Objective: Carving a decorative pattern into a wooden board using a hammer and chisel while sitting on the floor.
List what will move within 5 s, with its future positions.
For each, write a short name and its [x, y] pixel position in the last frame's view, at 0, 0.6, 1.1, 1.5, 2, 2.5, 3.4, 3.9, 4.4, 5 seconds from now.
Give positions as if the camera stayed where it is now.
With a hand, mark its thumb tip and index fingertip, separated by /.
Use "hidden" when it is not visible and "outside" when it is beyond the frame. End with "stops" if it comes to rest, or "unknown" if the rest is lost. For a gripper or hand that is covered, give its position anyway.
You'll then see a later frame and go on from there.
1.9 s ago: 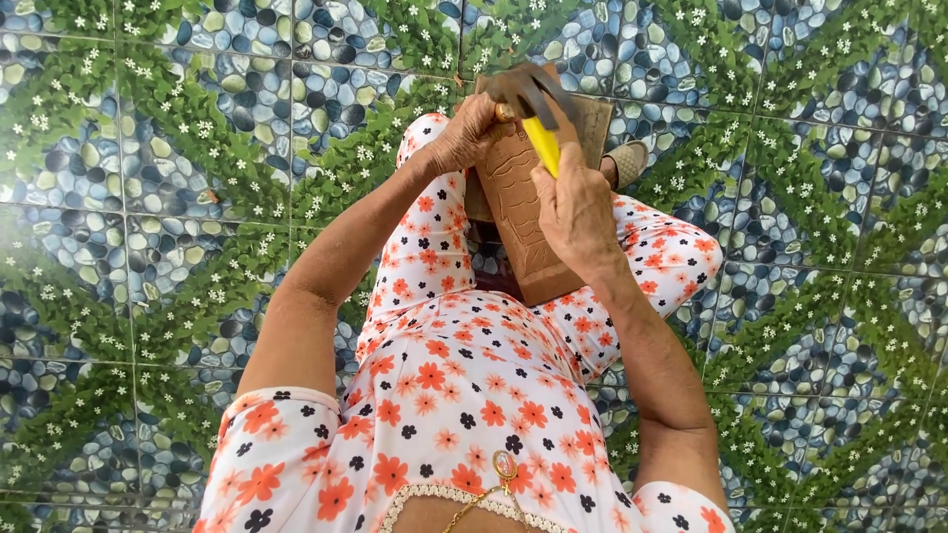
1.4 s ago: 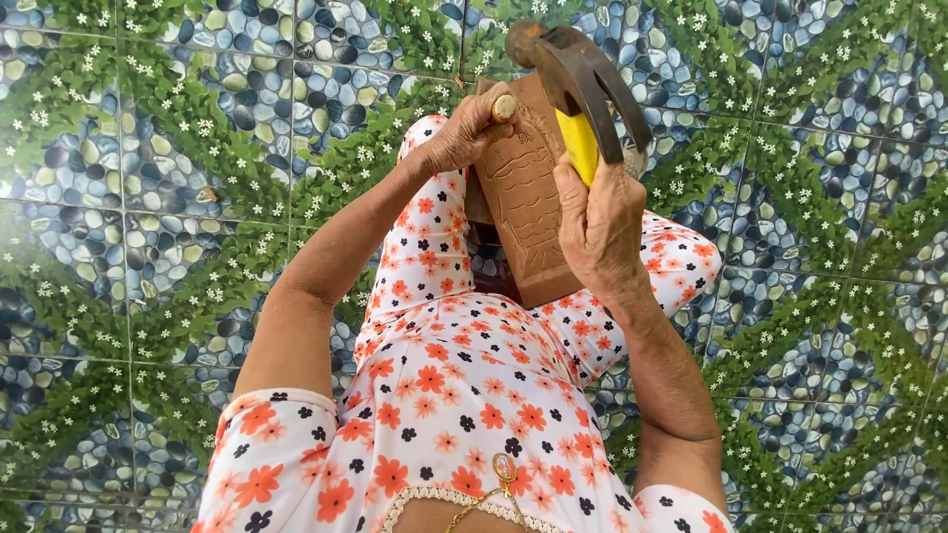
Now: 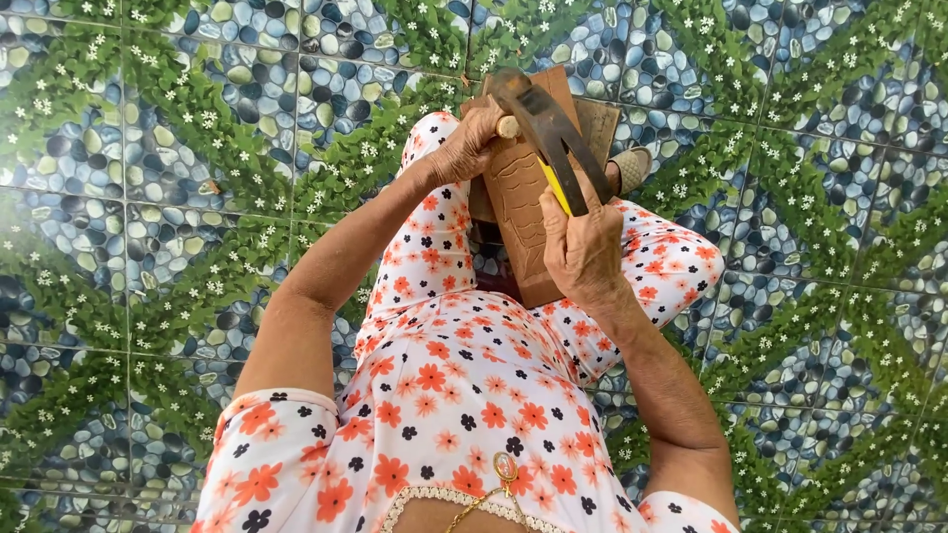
claw hammer with yellow and black handle: [558, 185] [573, 173] [617, 185] [609, 188] [604, 188] [591, 152] [584, 138] [587, 148] stops
wood-handled chisel: [501, 130] [499, 118] [499, 94] [503, 102] [503, 99] [503, 92] [498, 95] [501, 106] [503, 113] [499, 102]
left hand: [513, 130]/[522, 133] [516, 122]/[516, 126] [512, 106]/[515, 105] [513, 114]/[518, 113] [511, 112]/[517, 111] [515, 109]/[520, 112] [510, 108]/[512, 106] [510, 118]/[517, 113] [522, 121]/[520, 116] [517, 116]/[511, 110]
right hand: [548, 195]/[559, 164] [564, 190]/[571, 180] [598, 202]/[599, 200] [591, 205]/[594, 204] [588, 206]/[591, 206] [573, 164]/[577, 144] [572, 154]/[576, 153] [571, 165]/[577, 166] [567, 167]/[576, 173] [570, 172]/[575, 179]

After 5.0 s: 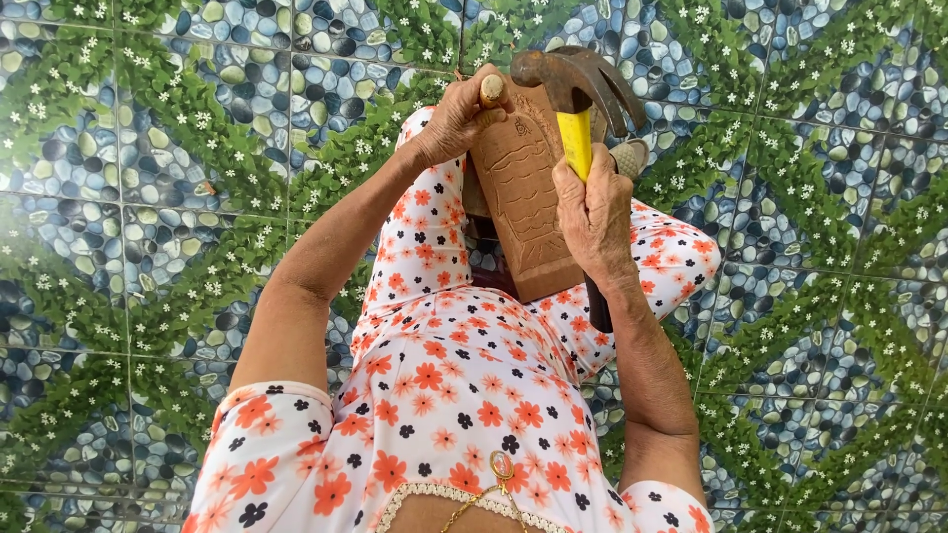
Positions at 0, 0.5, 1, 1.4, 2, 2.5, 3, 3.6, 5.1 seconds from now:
claw hammer with yellow and black handle: [576, 145] [541, 161] [550, 190] [571, 194] [585, 224] [579, 229] [586, 232] [590, 223] [612, 239]
wood-handled chisel: [490, 96] [491, 113] [498, 137] [494, 105] [524, 155] [524, 149] stops
left hand: [509, 110]/[502, 103] [511, 117]/[516, 116] [512, 127]/[519, 129] [518, 113]/[505, 108] [561, 165]/[543, 160] [558, 163]/[546, 153] [562, 154]/[545, 151] [557, 136]/[542, 141] [562, 145]/[546, 152]
right hand: [562, 165]/[568, 172] [534, 174]/[547, 169] [539, 203]/[552, 184] [557, 209]/[562, 196] [571, 233]/[576, 233] [562, 235]/[569, 233] [566, 236]/[567, 232] [573, 233]/[577, 222] [583, 243]/[595, 226]

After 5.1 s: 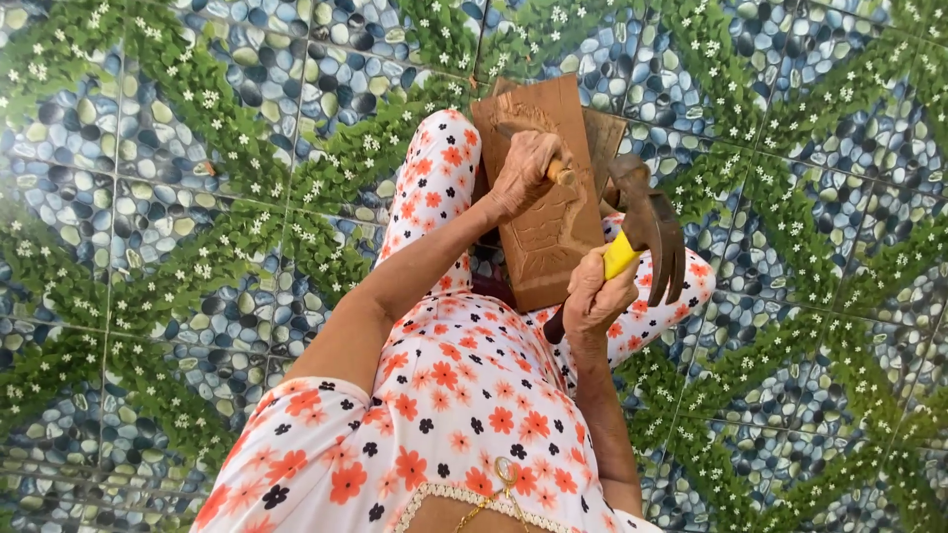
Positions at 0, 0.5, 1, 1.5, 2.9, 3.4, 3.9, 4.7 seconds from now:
claw hammer with yellow and black handle: [618, 256] [625, 249] [621, 250] [590, 234] [568, 255] [563, 252] stops
wood-handled chisel: [539, 155] [543, 164] [544, 167] [539, 156] [473, 124] [465, 121] [442, 210] [438, 212]
left hand: [575, 161]/[558, 166] [576, 171]/[559, 171] [571, 165]/[556, 170] [568, 158]/[553, 162] [434, 56]/[429, 97] [471, 112]/[472, 118] [444, 214]/[440, 209] [449, 217]/[442, 210]
right hand: [590, 258]/[602, 242] [601, 253]/[597, 252] [597, 256]/[593, 254] [578, 243]/[576, 238] [558, 262]/[577, 249] [550, 241]/[570, 228] [503, 142]/[493, 123] [508, 100]/[508, 104]

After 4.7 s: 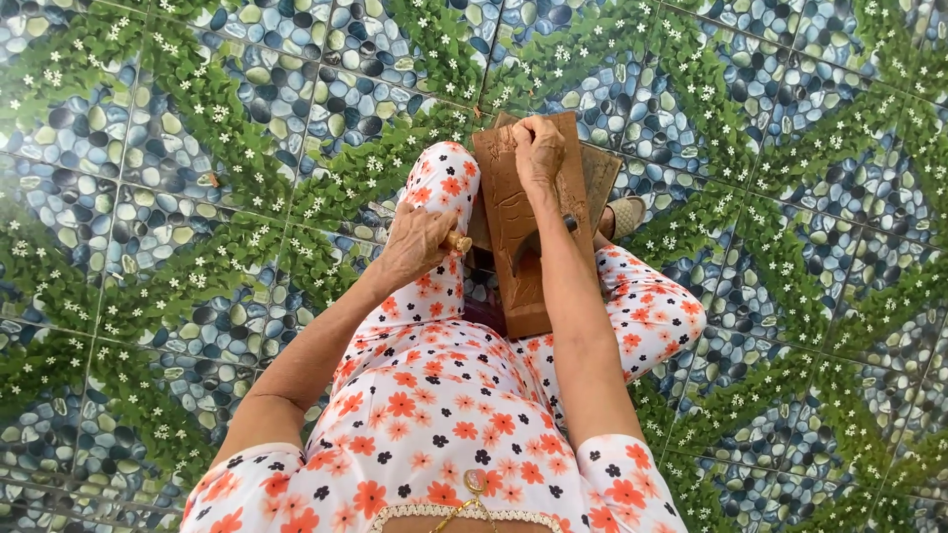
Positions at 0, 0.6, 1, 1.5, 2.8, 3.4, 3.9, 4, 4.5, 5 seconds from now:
wood-handled chisel: [441, 237] [452, 212] [469, 120] [473, 117] [557, 184] [554, 178] [559, 188] [562, 193] [575, 201] [557, 138]
left hand: [452, 242]/[446, 235] [464, 214]/[457, 206] [494, 143]/[488, 123] [496, 136]/[501, 128] [587, 209]/[584, 195] [585, 194]/[579, 185] [611, 236]/[586, 212] [615, 243]/[588, 213] [628, 240]/[603, 217] [594, 137]/[570, 154]
right hand: [514, 132]/[514, 136] [568, 240]/[583, 228] [554, 299]/[575, 282] stops

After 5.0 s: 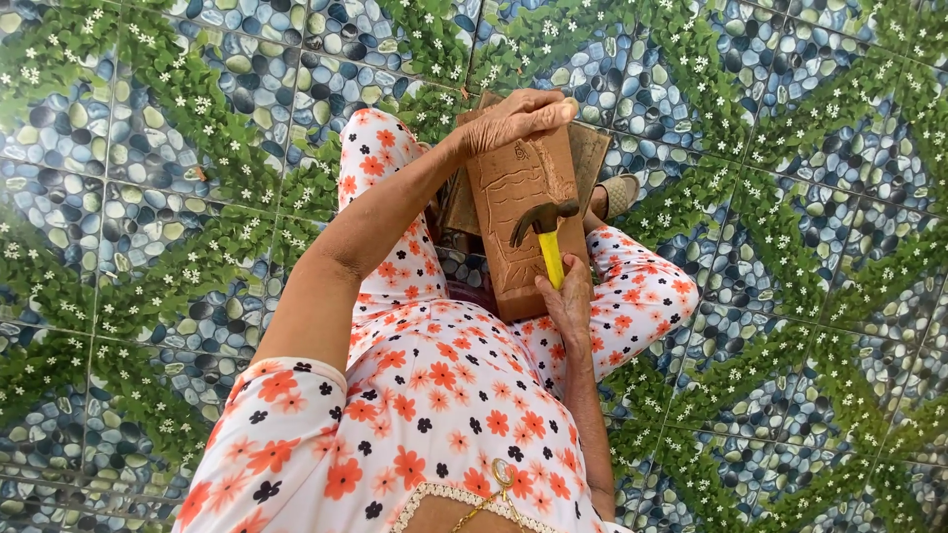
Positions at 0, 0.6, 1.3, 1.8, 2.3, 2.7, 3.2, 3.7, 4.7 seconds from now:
claw hammer with yellow and black handle: [552, 262] [551, 264] [552, 261] [553, 261] [585, 185] [571, 182] [535, 181] [578, 232] [573, 282]
wood-handled chisel: [533, 114] [533, 112] [520, 109] [511, 108] [507, 129] [508, 129] [498, 125] [457, 105] [447, 100]
left hand: [570, 111]/[548, 131] [568, 123]/[541, 126] [556, 120]/[526, 119] [546, 119]/[516, 119] [540, 136]/[517, 137] [539, 137]/[516, 136] [529, 129]/[522, 131] [495, 101]/[480, 115] [477, 111]/[468, 97]
right hand: [537, 278]/[562, 258] [538, 278]/[563, 258] [538, 278]/[565, 257] [540, 278]/[563, 255] [558, 211]/[546, 204] [544, 205]/[535, 203] [527, 198]/[516, 204] [557, 246]/[553, 246] [554, 293]/[551, 292]

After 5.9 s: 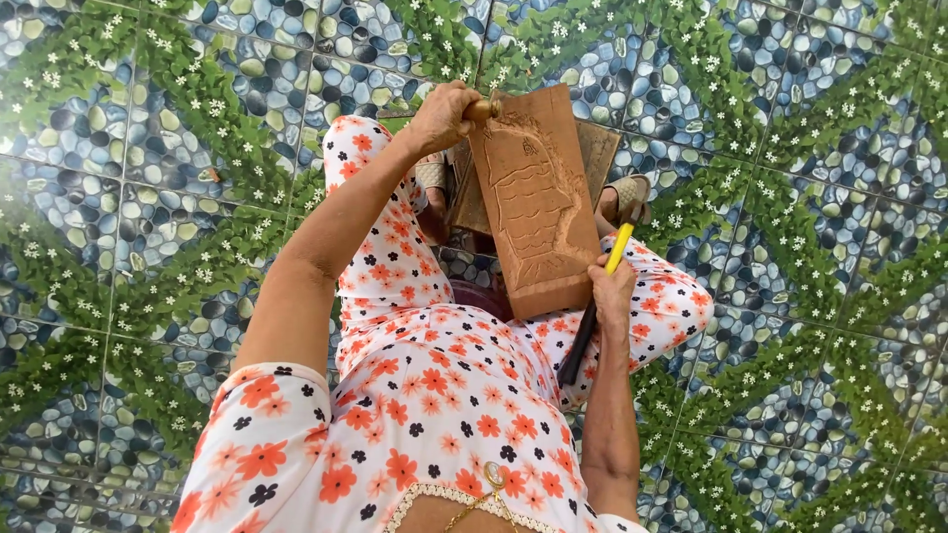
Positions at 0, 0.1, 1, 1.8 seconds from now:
claw hammer with yellow and black handle: [613, 258] [626, 246] [675, 215] [560, 237]
wood-handled chisel: [450, 111] [451, 115] [454, 116] [498, 106]
carved wooden board: [533, 200] [540, 197] [557, 192] [560, 190]
left hand: [466, 120]/[478, 112] [462, 124]/[473, 121] [481, 118]/[484, 126] [538, 112]/[512, 122]
right hand: [592, 269]/[599, 260] [601, 259]/[607, 249] [648, 223]/[650, 225] [559, 235]/[545, 238]

